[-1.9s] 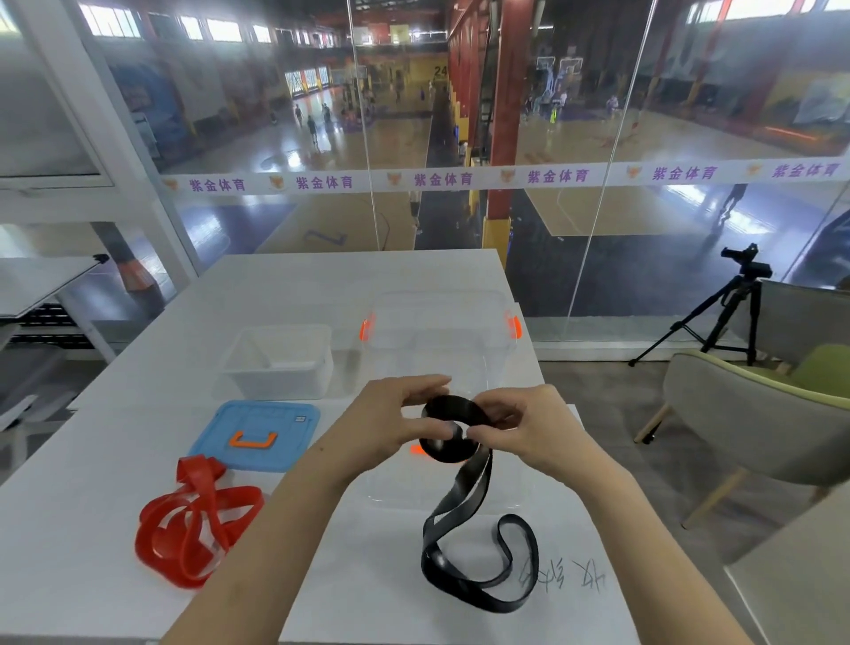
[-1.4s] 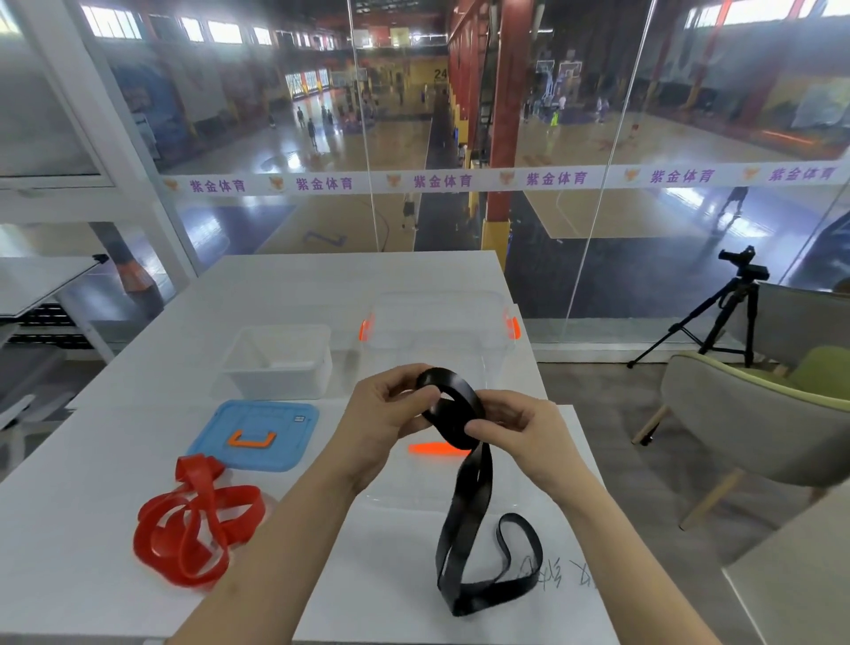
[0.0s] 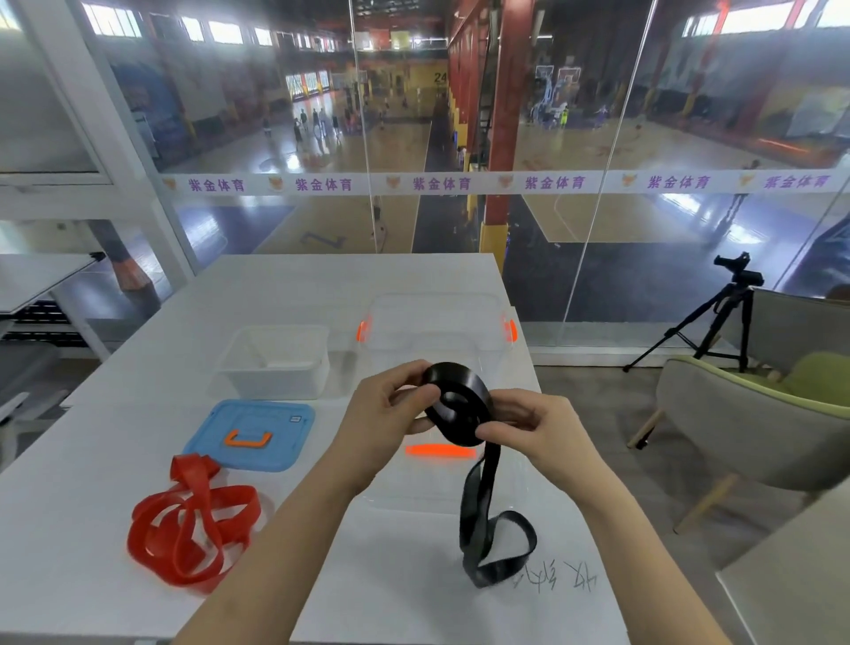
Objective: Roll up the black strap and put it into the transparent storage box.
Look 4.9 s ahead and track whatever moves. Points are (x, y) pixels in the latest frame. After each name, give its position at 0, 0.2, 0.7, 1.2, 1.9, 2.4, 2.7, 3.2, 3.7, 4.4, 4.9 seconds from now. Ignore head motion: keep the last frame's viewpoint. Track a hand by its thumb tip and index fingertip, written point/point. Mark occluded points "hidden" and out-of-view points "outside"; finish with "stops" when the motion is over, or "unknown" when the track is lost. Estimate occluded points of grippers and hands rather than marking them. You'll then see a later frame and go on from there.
left hand: (432, 390)/(447, 371) (435, 402)/(448, 379) (450, 389)/(464, 378) (461, 424)/(469, 401) (455, 407)/(464, 383) (438, 405)/(446, 385) (460, 411)/(457, 408) (449, 424)/(454, 385) (447, 407)/(462, 400) (455, 423)/(466, 403) (457, 416)/(474, 401)
right hand: (481, 433)/(475, 403) (484, 428)/(482, 404) (488, 419)/(483, 387) (481, 431)/(475, 412) (479, 422)/(471, 402) (485, 428)/(479, 403) (476, 429)/(472, 413) (484, 435)/(480, 415) (495, 430)/(490, 399) (497, 436)/(489, 409) (501, 437)/(493, 405)

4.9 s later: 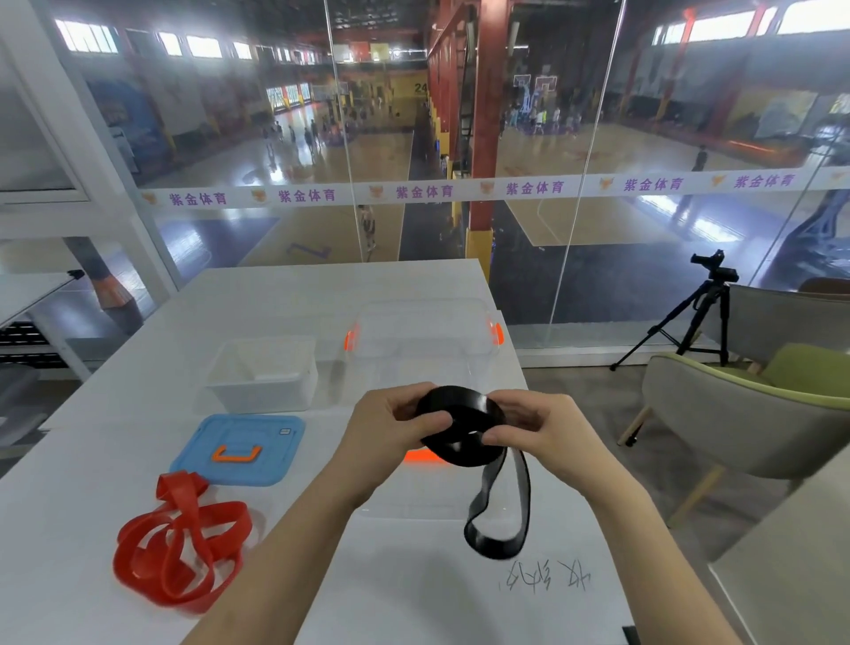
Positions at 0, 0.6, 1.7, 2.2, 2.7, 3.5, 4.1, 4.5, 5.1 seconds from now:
black strap: (465, 436) (465, 444) (471, 458) (478, 447) (459, 422) (343, 390) (318, 383) (349, 339) (386, 305)
left hand: (443, 419)/(459, 404) (442, 423)/(454, 417) (454, 434)/(466, 415) (453, 442)/(457, 414) (427, 412)/(441, 400) (329, 381)/(342, 377) (307, 377)/(318, 374) (337, 337)/(345, 338) (362, 314)/(358, 317)
right hand: (487, 439)/(478, 407) (482, 438)/(479, 402) (475, 430)/(474, 410) (486, 426)/(486, 407) (486, 410)/(487, 388) (391, 383)/(386, 370) (355, 398)/(363, 380) (379, 352)/(385, 342) (403, 311)/(410, 307)

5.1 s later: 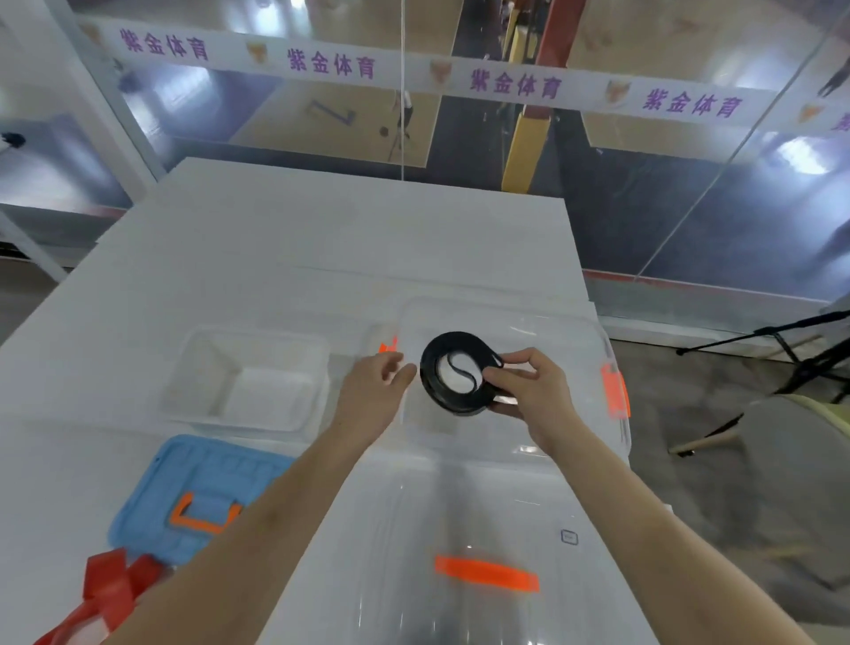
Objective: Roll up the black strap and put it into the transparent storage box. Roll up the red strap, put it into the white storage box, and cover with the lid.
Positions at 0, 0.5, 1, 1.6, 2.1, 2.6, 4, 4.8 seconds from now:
black strap: (461, 372) (436, 381) stops
red strap: (104, 598) (104, 598) (104, 598) (104, 598) (104, 598) (104, 598) outside outside
left hand: (412, 364)/(402, 355) (436, 383)/(387, 335) (435, 387)/(389, 336) (428, 393)/(393, 343) (418, 590)/(400, 535) outside outside outside
right hand: (486, 375)/(500, 366) (449, 379)/(456, 368) (449, 378)/(453, 368) (464, 367)/(464, 357) (555, 585)/(550, 563) outside (59, 625)/(97, 566) outside

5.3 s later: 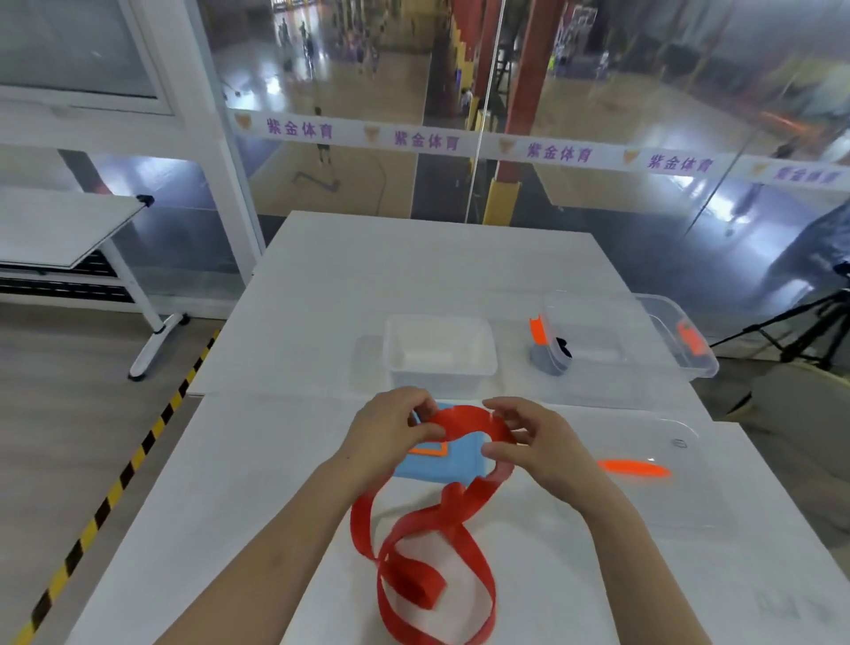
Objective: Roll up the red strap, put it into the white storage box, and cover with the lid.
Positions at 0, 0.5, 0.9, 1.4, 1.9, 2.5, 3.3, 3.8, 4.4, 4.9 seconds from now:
red strap: (432, 519) (431, 510) (437, 506) (441, 475) (444, 468) (411, 453) (420, 473) (416, 453) (421, 431) (425, 435)
left hand: (443, 433)/(433, 425) (429, 407)/(419, 409) (435, 408)/(433, 374) (418, 354)/(417, 324) (382, 322)/(395, 301) (373, 329)/(390, 312) (417, 415)/(398, 403) (407, 367)/(401, 338) (386, 345)/(391, 314) (408, 378)/(409, 353)
right hand: (484, 453)/(483, 408) (460, 451)/(464, 412) (454, 422)/(455, 395) (441, 415)/(457, 389) (443, 375)/(457, 350) (431, 396)/(437, 378) (437, 407)/(426, 389) (426, 403)/(442, 378) (434, 382)/(449, 355) (428, 391)/(433, 359)

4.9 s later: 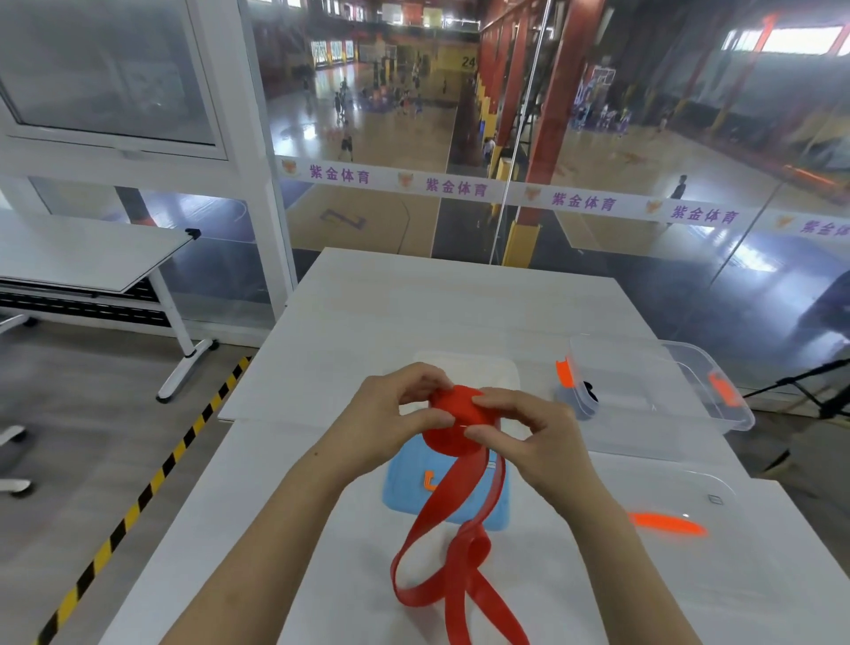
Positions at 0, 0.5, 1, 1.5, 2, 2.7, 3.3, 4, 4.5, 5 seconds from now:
red strap: (461, 472) (473, 473) (472, 454) (490, 440) (498, 448) (503, 449) (520, 443) (520, 429) (511, 427) (509, 426)
left hand: (450, 415)/(452, 390) (460, 432)/(466, 381) (457, 387)/(464, 359) (461, 403)/(467, 367) (468, 393)/(479, 378) (488, 405)/(497, 384) (506, 419)/(516, 378) (485, 387)/(493, 363) (497, 400)/(503, 366) (497, 423)/(508, 372)
right hand: (470, 429)/(475, 398) (478, 430)/(481, 398) (484, 442)/(491, 399) (497, 422)/(504, 395) (503, 441)/(504, 397) (509, 435)/(510, 392) (516, 432)/(519, 393) (532, 421)/(542, 385) (516, 433)/(521, 389) (515, 430)/(517, 400)

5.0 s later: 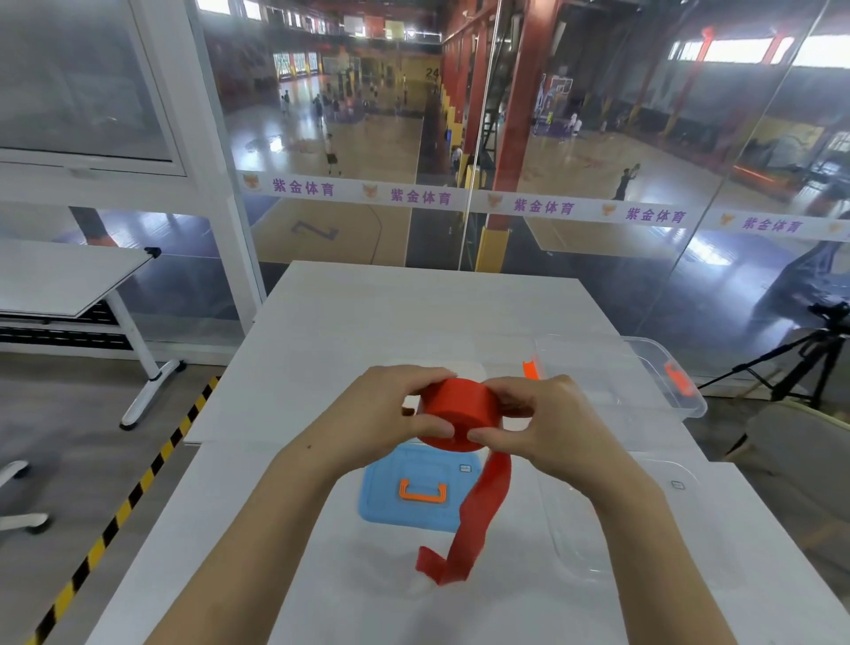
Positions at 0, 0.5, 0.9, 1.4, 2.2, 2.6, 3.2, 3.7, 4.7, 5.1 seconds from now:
red strap: (465, 430) (470, 423) (469, 440) (467, 445) (466, 454) (455, 450) (454, 465) (456, 437) (461, 457) (460, 457)
left hand: (453, 427)/(463, 377) (447, 404)/(452, 373) (463, 420)/(467, 382) (451, 437)/(450, 385) (451, 443)/(452, 394) (447, 424)/(451, 409) (457, 452)/(461, 409) (434, 412)/(437, 384) (437, 449)/(443, 405) (445, 440)/(448, 411)
right hand: (471, 433)/(472, 403) (485, 430)/(489, 393) (475, 441)/(477, 397) (479, 448)/(482, 408) (473, 455)/(478, 414) (470, 462)/(468, 414) (469, 464)/(468, 438) (479, 449)/(478, 412) (476, 458)/(477, 436) (472, 469)/(474, 429)

